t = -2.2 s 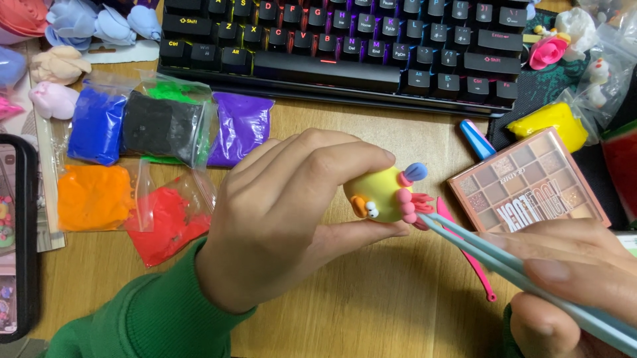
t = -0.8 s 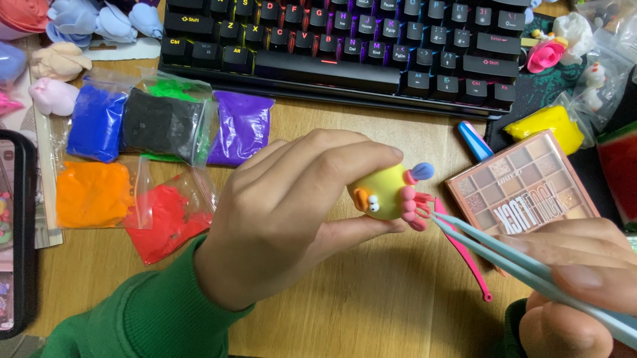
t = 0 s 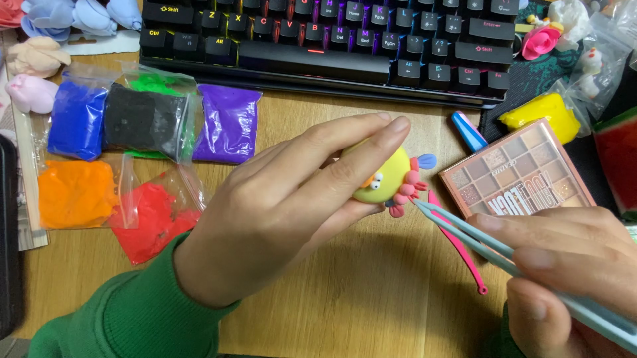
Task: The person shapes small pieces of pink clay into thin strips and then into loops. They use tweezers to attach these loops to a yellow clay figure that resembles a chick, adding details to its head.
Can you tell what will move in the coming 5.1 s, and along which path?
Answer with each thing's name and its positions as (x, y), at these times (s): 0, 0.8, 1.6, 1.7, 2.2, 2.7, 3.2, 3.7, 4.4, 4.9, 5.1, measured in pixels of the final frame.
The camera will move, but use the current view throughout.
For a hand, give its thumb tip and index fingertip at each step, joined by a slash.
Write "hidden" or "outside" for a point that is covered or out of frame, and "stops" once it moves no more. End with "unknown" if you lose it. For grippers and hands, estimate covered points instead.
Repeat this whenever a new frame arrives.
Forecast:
yellow clay chick figure: (386, 177) (388, 181) (386, 176) (386, 177) (386, 179) (387, 180) (387, 182) (380, 176) (384, 193) stops
light blue tweezers: (523, 263) (522, 261) (519, 271) (519, 272) (515, 270) (516, 270) (516, 272) (552, 276) (542, 274) (538, 279) (538, 279)
left hand: (383, 188)/(396, 133) (394, 201)/(400, 134) (386, 197)/(393, 130) (385, 195)/(390, 128) (384, 195)/(391, 133) (387, 198)/(392, 137) (388, 201)/(395, 135) (384, 212)/(388, 124) (400, 247)/(394, 156) stops
right hand: (524, 291)/(521, 258) (514, 277)/(503, 245) (521, 297)/(523, 266) (517, 295)/(522, 265) (504, 289)/(515, 262) (508, 288)/(509, 261) (502, 286)/(507, 258) (573, 328)/(588, 283) (530, 293)/(529, 259) (529, 301)/(531, 270) (534, 303)/(533, 270)

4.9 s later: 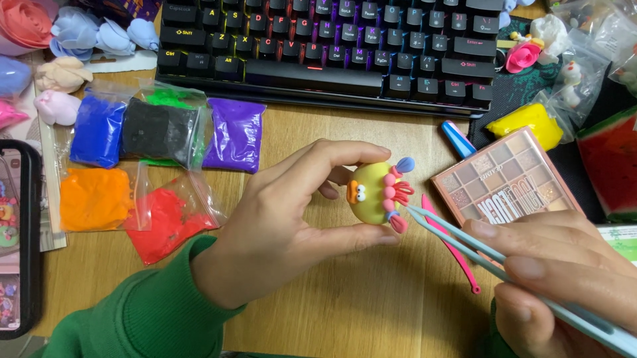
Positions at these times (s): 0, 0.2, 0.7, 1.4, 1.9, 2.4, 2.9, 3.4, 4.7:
yellow clay chick figure: (375, 194) (375, 193) (370, 185) stops
light blue tweezers: (520, 272) (519, 273) (525, 277) (512, 270) (522, 266) (517, 268) (517, 270) (525, 268) (532, 266)
left hand: (393, 238)/(384, 161) (391, 239)/(383, 159) (391, 224)/(380, 150) (381, 207)/(378, 145) (375, 210)/(378, 146) (384, 219)/(381, 146) (382, 218)/(383, 144) (383, 218)/(381, 143) (387, 213)/(383, 148)
right hand: (512, 293)/(513, 264) (516, 294)/(515, 264) (532, 306)/(540, 275) (510, 289)/(509, 262) (527, 289)/(529, 265) (517, 291)/(518, 261) (515, 287)/(517, 263) (535, 288)/(535, 265) (551, 293)/(550, 267)

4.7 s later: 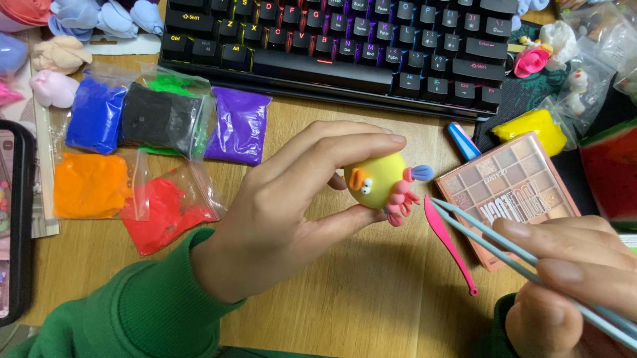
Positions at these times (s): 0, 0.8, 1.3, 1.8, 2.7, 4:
yellow clay chick figure: (379, 181) (385, 235) (333, 289) (299, 261) (310, 278) (313, 276)
light blue tweezers: (538, 272) (623, 264) (508, 296) (431, 278) (420, 275) (411, 195)
left hand: (396, 214)/(398, 147) (398, 296)/(405, 201) (342, 356)/(342, 274) (320, 290)/(278, 259) (349, 313)/(275, 282) outside
right hand: (557, 300)/(556, 274) (604, 254)/(621, 233) (472, 302)/(468, 283) (423, 279)/(416, 259) (408, 294)/(408, 259) outside/(284, 356)

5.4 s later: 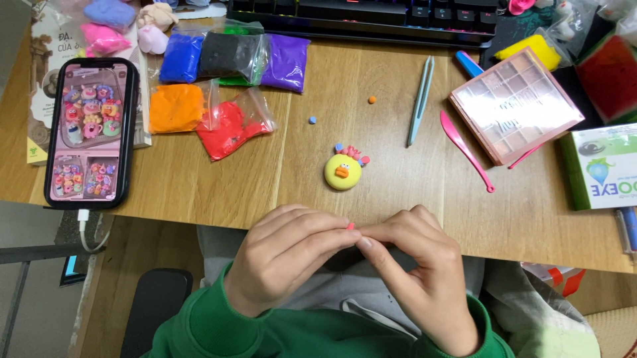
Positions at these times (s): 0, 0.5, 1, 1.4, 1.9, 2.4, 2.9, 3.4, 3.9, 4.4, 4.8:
small pink clay lump: (350, 227) (329, 200) (312, 178) (300, 163) (302, 154) (315, 149) (315, 149) (315, 149) (315, 149) (315, 149) (312, 159)
thin pink clay strip: hidden hidden hidden hidden hidden (410, 224) (397, 236) (388, 238) hidden hidden hidden
left hand: (345, 242)/(355, 232) (364, 206)/(378, 201) (340, 204)/(344, 201) (293, 163)/(296, 156) (293, 158)/(296, 148) (405, 225)/(413, 214) (402, 229)/(396, 223) (390, 232)/(389, 225) (288, 147)/(283, 148) (301, 160)/(312, 148) (307, 163)/(303, 152)
right hand: (359, 242)/(354, 239) (379, 209)/(376, 209) (457, 178)/(451, 191) (439, 190)/(436, 187) (457, 189)/(456, 208) (415, 226)/(413, 228) (405, 233)/(405, 237) (395, 233)/(394, 237) (440, 188)/(443, 182) (417, 225)/(424, 185) (436, 207)/(440, 191)

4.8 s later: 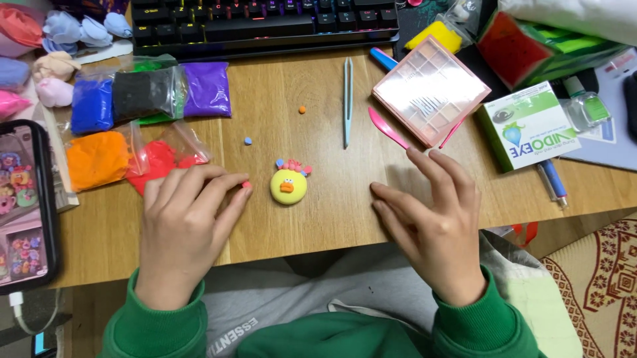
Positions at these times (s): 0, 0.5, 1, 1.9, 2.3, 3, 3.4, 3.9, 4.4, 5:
pink eyeshadow palette: (431, 92) (431, 92) (431, 92) (435, 75) (476, 183) (388, 201) (388, 213) (390, 225) (383, 217) (373, 197)
thin pink clay strip: hidden hidden (383, 211) (376, 205) stops
left hand: (246, 188)/(240, 178) (344, 224)/(339, 212) (382, 220)/(384, 212) (376, 236)/(381, 213) (383, 227)/(373, 185) (233, 180)/(222, 155) (229, 174)/(226, 158) (235, 175)/(233, 166) stops
right hand: (377, 203)/(377, 187) (391, 203)/(376, 211) (389, 220)/(374, 209) (412, 114)/(451, 30) (464, 235)/(470, 126) (384, 253)/(359, 191) (392, 264)/(355, 202) (393, 269)/(357, 211) (389, 266)/(350, 207) (380, 240)/(342, 189)

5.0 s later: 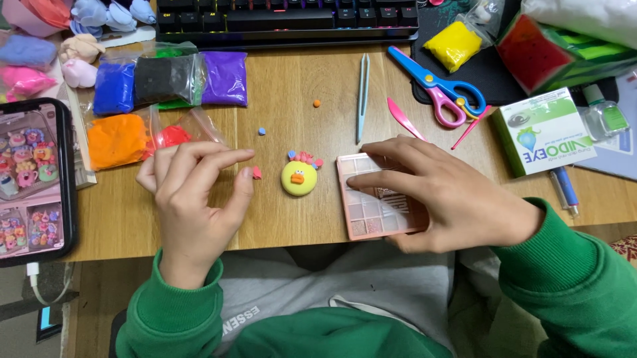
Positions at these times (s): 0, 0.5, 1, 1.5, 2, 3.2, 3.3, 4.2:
pink eyeshadow palette: (385, 195) (376, 195) (428, 150) (402, 219) (398, 219) (470, 137) (467, 149) (408, 196)
left hand: (247, 166)/(250, 158) (264, 179)/(261, 155) (260, 174)/(260, 153) stops
right hand: (389, 237)/(355, 185) (383, 238)/(349, 184) (441, 210)/(416, 117) (408, 266)/(378, 207) (405, 265)/(372, 209) (486, 192)/(457, 101) (482, 204)/(456, 111) (408, 246)/(376, 181)

